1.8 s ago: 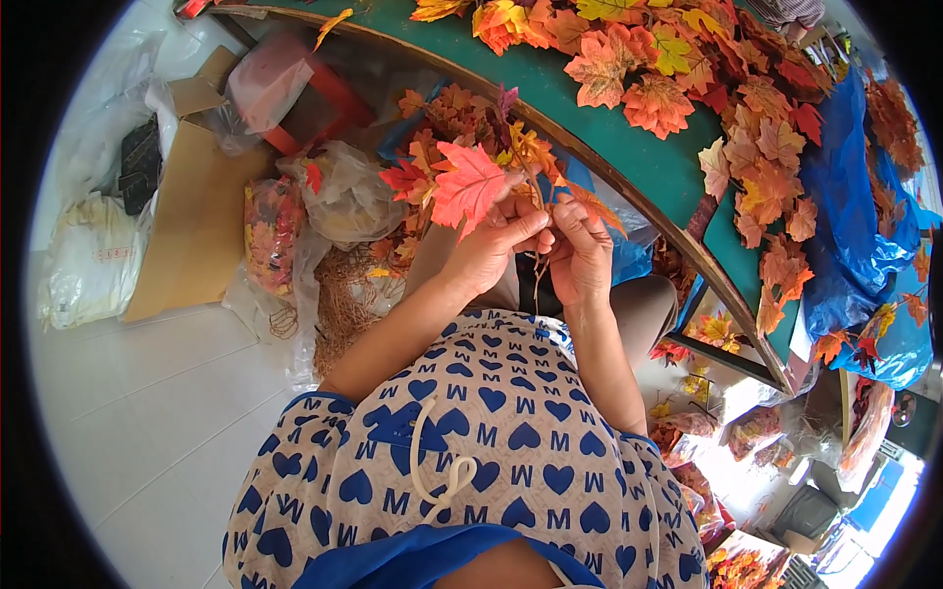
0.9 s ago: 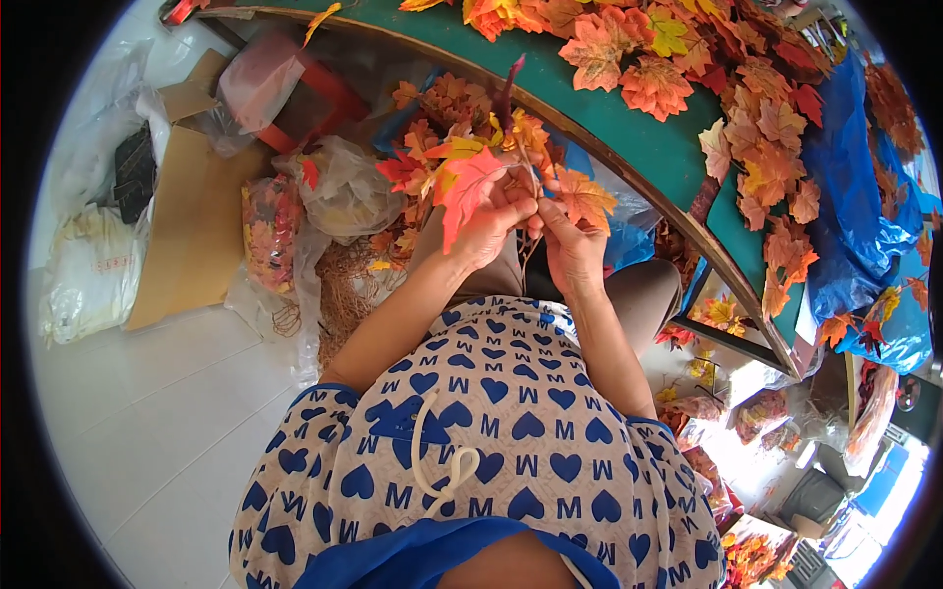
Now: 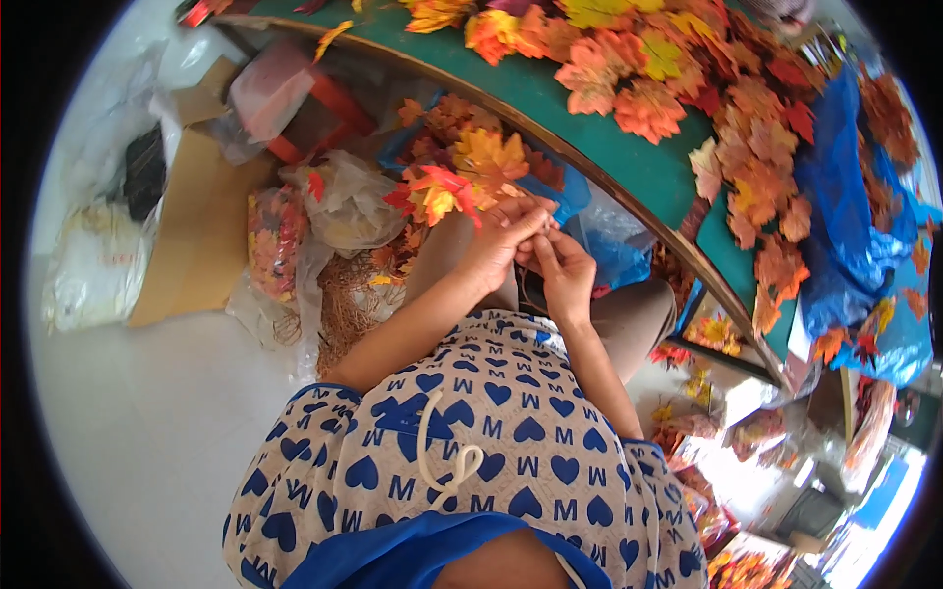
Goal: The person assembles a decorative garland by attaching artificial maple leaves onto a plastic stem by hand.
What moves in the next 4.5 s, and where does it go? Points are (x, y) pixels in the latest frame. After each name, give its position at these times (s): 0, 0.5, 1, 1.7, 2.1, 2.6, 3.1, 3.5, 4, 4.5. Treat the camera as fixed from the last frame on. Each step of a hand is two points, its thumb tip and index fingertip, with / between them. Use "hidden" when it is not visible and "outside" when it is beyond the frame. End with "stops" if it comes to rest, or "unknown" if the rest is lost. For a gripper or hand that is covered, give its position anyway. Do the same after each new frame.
plastic garland stem with mixed maple leaves: (474, 184) (476, 191) (475, 193) (468, 189) (466, 192) (472, 192) (478, 195) (424, 168) (433, 162) (458, 179)
left hand: (542, 210)/(550, 209) (553, 229)/(559, 231) (555, 247)/(559, 246) (531, 235)/(535, 233) (535, 245)/(536, 239) (542, 253)/(545, 252) (538, 259)/(542, 254) (480, 169)/(478, 148) (482, 170)/(493, 162) (505, 212)/(521, 208)
right hand: (544, 236)/(534, 228) (552, 257)/(546, 243) (650, 345)/(631, 328) (783, 205)/(787, 190) (666, 142)/(663, 99) (569, 198)/(570, 208) (551, 220)/(535, 221) (549, 226)/(525, 220) (581, 243)/(570, 234) (708, 110)/(701, 95)

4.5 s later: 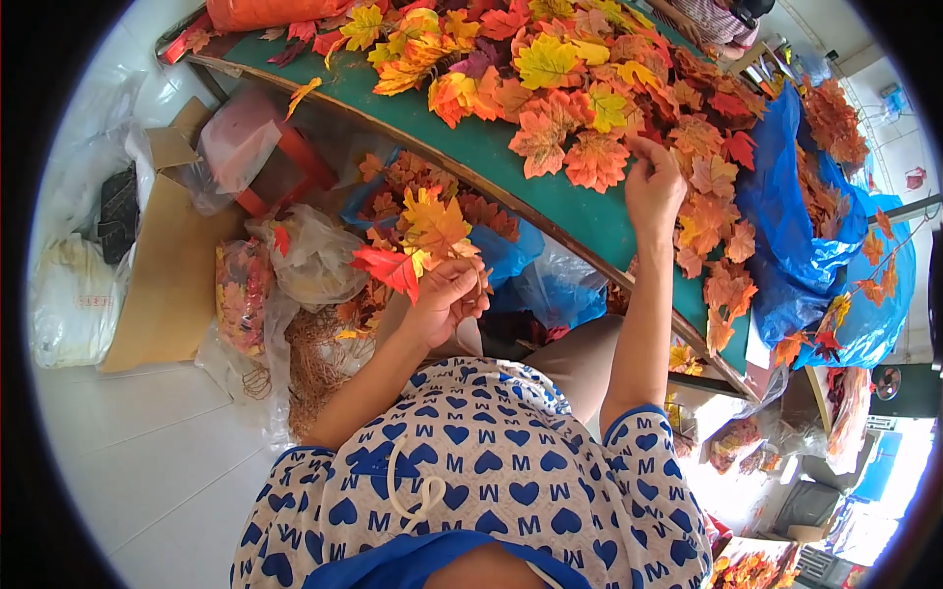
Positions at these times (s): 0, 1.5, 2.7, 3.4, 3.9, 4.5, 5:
yellow two-leaf maple sprig: hidden hidden hidden hidden (612, 64) (538, 226) (535, 231)
left hand: (465, 271)/(479, 266) (467, 277)/(474, 280) (457, 282)/(465, 284) (444, 270)/(451, 272) (452, 271)/(458, 273) (498, 258)/(498, 242) (514, 268)/(509, 255)
right hand: (644, 155)/(637, 142) (718, 298)/(724, 289) (621, 180)/(624, 160) (594, 85)/(590, 80) (636, 79)/(633, 71) (560, 223)/(556, 218) (541, 256)/(533, 247)

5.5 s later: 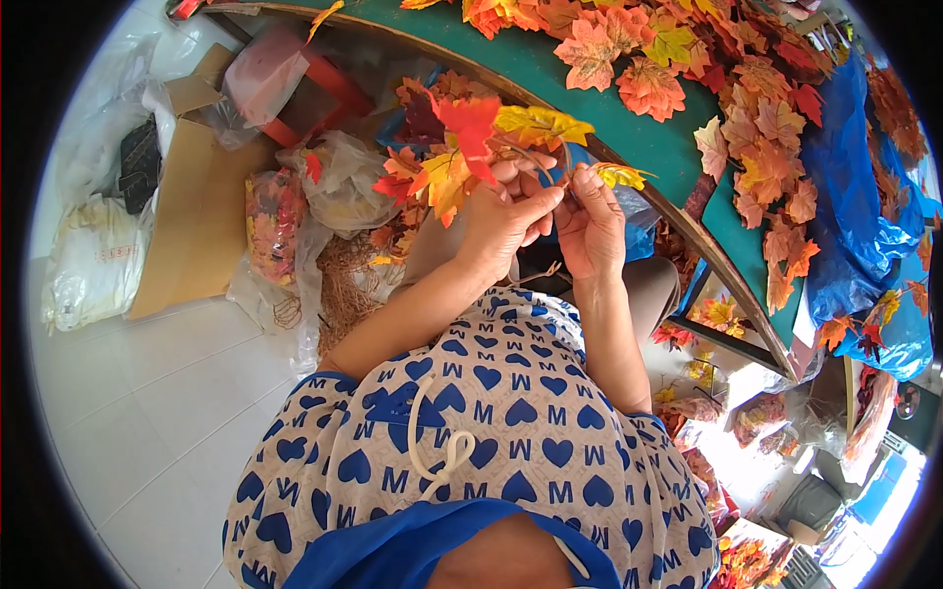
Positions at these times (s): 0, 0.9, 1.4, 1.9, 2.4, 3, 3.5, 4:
plastic garland stem with mixed maple leaves: (454, 159) (468, 152) (467, 148) (461, 149) (463, 150) (470, 142) (468, 148) (463, 149)
yellow two-leaf maple sprig: (572, 150) (574, 153) (579, 153) (573, 161) (582, 163) (592, 165) (585, 178) (591, 180)
left hand: (558, 190)/(551, 169) (556, 189)/(548, 158) (555, 189)/(545, 158) (546, 182)/(540, 154) (545, 180)/(538, 148) (552, 190)/(548, 151) stops
right hand: (587, 175)/(582, 167) (581, 176)/(577, 170) (580, 177)/(575, 171) (565, 183)/(574, 172) (555, 188)/(568, 179) (565, 190)/(575, 179) (575, 187)/(583, 181) (563, 192)/(571, 186)

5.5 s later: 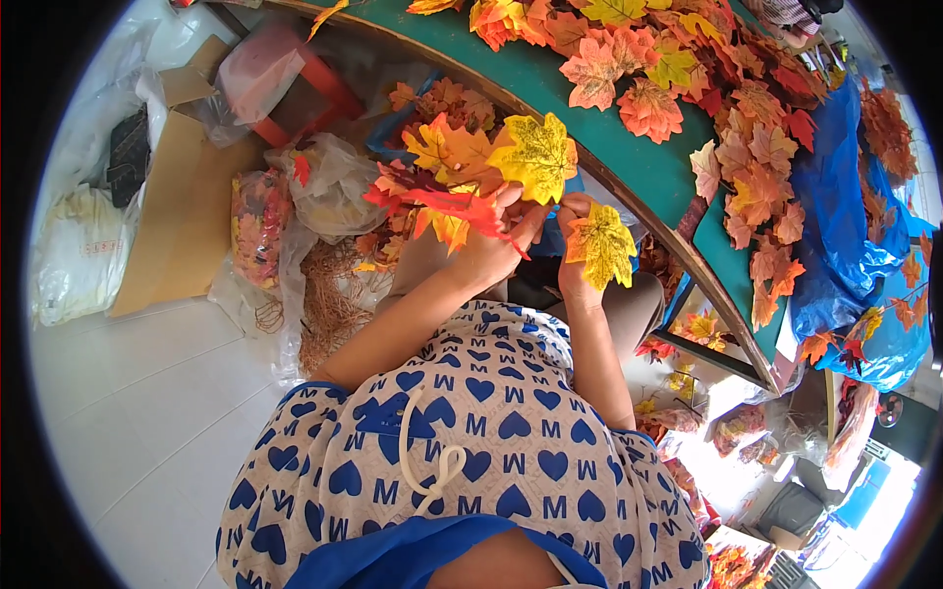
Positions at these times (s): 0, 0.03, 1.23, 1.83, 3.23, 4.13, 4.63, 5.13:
plastic garland stem with mixed maple leaves: (460, 180) (460, 180) (470, 179) (465, 183) (435, 148) (405, 155) (403, 153) (418, 173)
yellow two-leaf maple sprig: (567, 199) (567, 199) (570, 191) (562, 186) (440, 100) (381, 92) (384, 99) (421, 115)
left hand: (545, 212)/(544, 195) (544, 213)/(545, 197) (548, 220)/(553, 209) (545, 219)/(547, 202) (486, 186)/(499, 179) (482, 148)/(484, 126) (502, 167)/(494, 126) (498, 204)/(499, 166)
right hand: (563, 214)/(567, 206) (565, 216)/(570, 207) (577, 211)/(577, 203) (561, 214)/(560, 209) (521, 232)/(526, 207) (564, 260)/(558, 249) (558, 267)/(556, 250) (794, 129)/(815, 120)

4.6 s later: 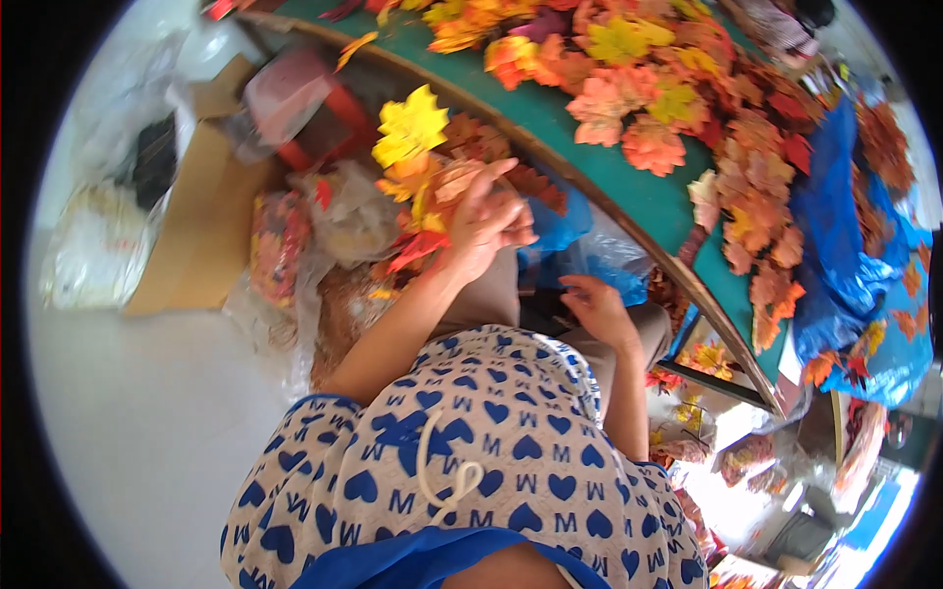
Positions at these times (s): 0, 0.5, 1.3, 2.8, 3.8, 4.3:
plastic garland stem with mixed maple leaves: (427, 184) (439, 203) (430, 198) (430, 195) (461, 205) (462, 203)
yellow two-leaf maple sprig: (411, 133) (444, 150) (423, 144) (414, 147) (452, 137) (457, 138)
orange two-leaf maple sprig: (598, 110) (598, 110) (598, 110) (751, 88) (601, 195) (602, 201)
left hand: (517, 201)/(510, 163) (513, 236)/(514, 200) (496, 227)/(494, 186) (508, 231)/(503, 180) (585, 225)/(557, 149) (581, 227)/(559, 156)
right hand: (567, 297)/(566, 281) (782, 156)/(801, 145) unknown

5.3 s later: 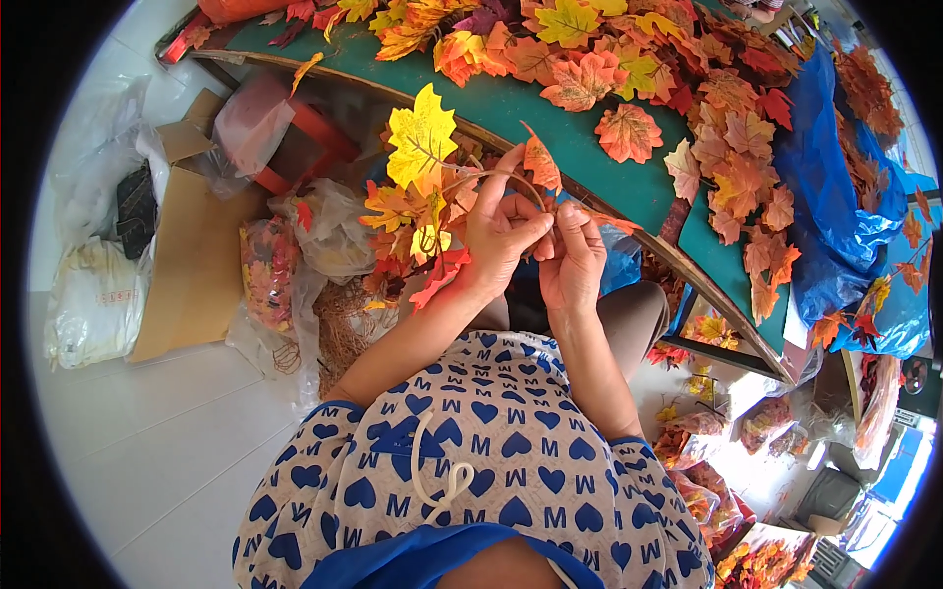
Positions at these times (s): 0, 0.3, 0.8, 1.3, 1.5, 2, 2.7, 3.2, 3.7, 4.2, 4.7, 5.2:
plastic garland stem with mixed maple leaves: (435, 209) (429, 206) (440, 172) (414, 193) (421, 195) (411, 207) (393, 208) (418, 205) (405, 207) (413, 206) (416, 203) (393, 203)
yellow two-leaf maple sprig: (421, 140) (408, 155) (420, 129) (419, 150) (437, 153) (414, 171) (385, 196) (415, 191) (410, 188) (395, 194) (399, 197) hidden
orange two-leaf maple sprig: (564, 188) (548, 200) (501, 139) (469, 154) (474, 157) (456, 195) (440, 191) (478, 188) (451, 189) (467, 208) (467, 209) (403, 182)
left hand: (550, 218)/(523, 152) (534, 218)/(522, 182) (500, 190)/(509, 183) (469, 211)/(481, 198) (469, 212)/(479, 194) (437, 228)/(447, 214) (426, 227)/(434, 214) (471, 224)/(479, 210) (491, 237)/(488, 202) (480, 237)/(490, 218) (482, 236)/(487, 218) (419, 199)/(418, 178)
right hand: (572, 209)/(562, 207) (541, 221)/(543, 218) (534, 239)/(514, 242) (542, 258)/(536, 252) (680, 205)/(679, 195) (765, 218)/(767, 210) (750, 91)/(745, 79) (741, 146)/(753, 122) (691, 156)/(689, 138) (702, 155)/(695, 131) (662, 145)/(659, 125) (645, 134)/(642, 113)

